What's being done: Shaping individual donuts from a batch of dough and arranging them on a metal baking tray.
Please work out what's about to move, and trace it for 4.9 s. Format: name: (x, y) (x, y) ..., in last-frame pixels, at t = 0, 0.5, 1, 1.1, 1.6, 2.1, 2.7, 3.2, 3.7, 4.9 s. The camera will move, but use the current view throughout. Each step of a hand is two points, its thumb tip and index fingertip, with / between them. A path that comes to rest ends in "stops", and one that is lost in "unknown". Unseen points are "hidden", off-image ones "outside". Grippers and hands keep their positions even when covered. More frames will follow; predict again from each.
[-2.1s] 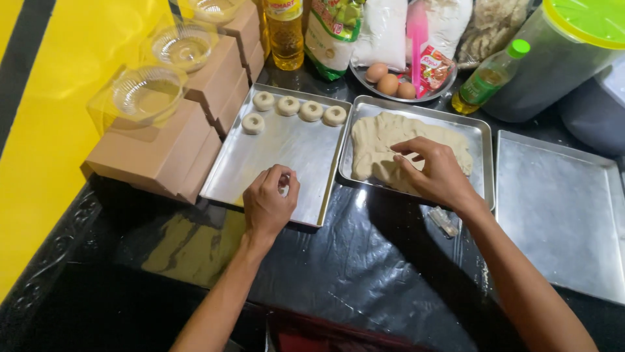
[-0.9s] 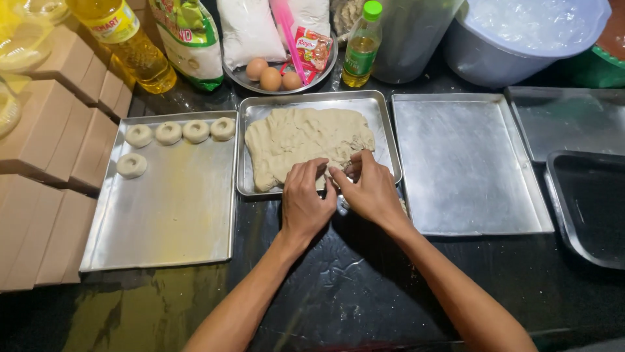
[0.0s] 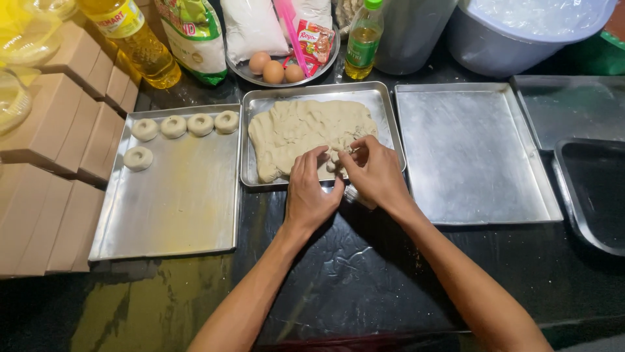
small lump of dough: (335, 159) (338, 160) (334, 165) (333, 166) (333, 160) (333, 159) (331, 159) (337, 158) (336, 166) (351, 153)
left hand: (339, 178)/(326, 148) (335, 175)/(325, 149) (332, 173)/(327, 155) (331, 173)/(326, 155) (333, 177)/(324, 147) (332, 172)/(326, 143) (333, 171)/(323, 145) (332, 173)/(324, 159) (325, 174)/(325, 162) (333, 174)/(333, 153)
right hand: (341, 154)/(354, 146) (335, 157)/(356, 164) (333, 158)/(348, 152) (331, 158)/(345, 157) (353, 145)/(347, 147) (355, 158)/(348, 125) (346, 163)/(336, 146) (350, 163)/(338, 140) (332, 177)/(332, 159) (348, 152)/(345, 139)

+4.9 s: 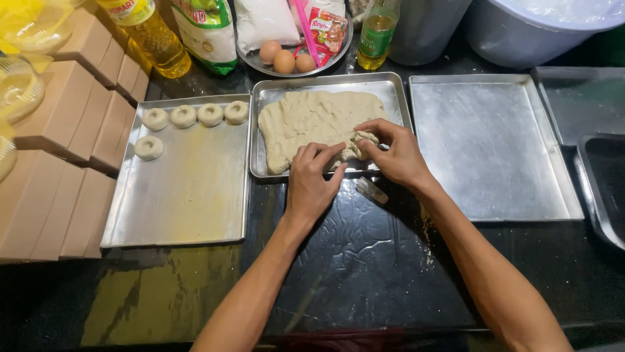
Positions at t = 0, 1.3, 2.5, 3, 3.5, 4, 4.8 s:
small lump of dough: (362, 145) (370, 131) (327, 170) (328, 171) (320, 170) (316, 174) (311, 173)
left hand: (344, 166)/(344, 144) (334, 156)/(334, 148) (336, 157)/(343, 179) (333, 156)/(347, 157) (330, 150)/(327, 180) (332, 167)/(341, 152) (305, 152)/(322, 163)
right hand: (359, 144)/(356, 131) (360, 152)/(359, 117) (346, 165)/(331, 133) (353, 149)/(341, 129) (354, 143)/(342, 135) (364, 132)/(350, 129) (343, 151)/(339, 136)

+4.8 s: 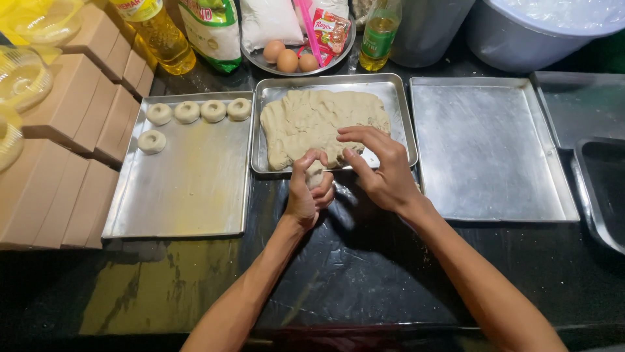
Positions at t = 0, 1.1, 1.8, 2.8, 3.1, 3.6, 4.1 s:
small lump of dough: (313, 174) hidden (332, 164) (332, 157) (316, 175) (324, 186) (327, 181)
left hand: (308, 153)/(324, 164) (308, 150)/(339, 140) (305, 149)/(335, 142) (302, 143)/(337, 150) (299, 146)/(332, 168) (322, 152)/(332, 184) (336, 167)/(351, 158)
right hand: (346, 153)/(342, 138) (341, 157)/(348, 170) (331, 167)/(318, 151) (323, 160)/(316, 143) (314, 174)/(310, 143) (328, 179)/(313, 142) (340, 149)/(328, 137)

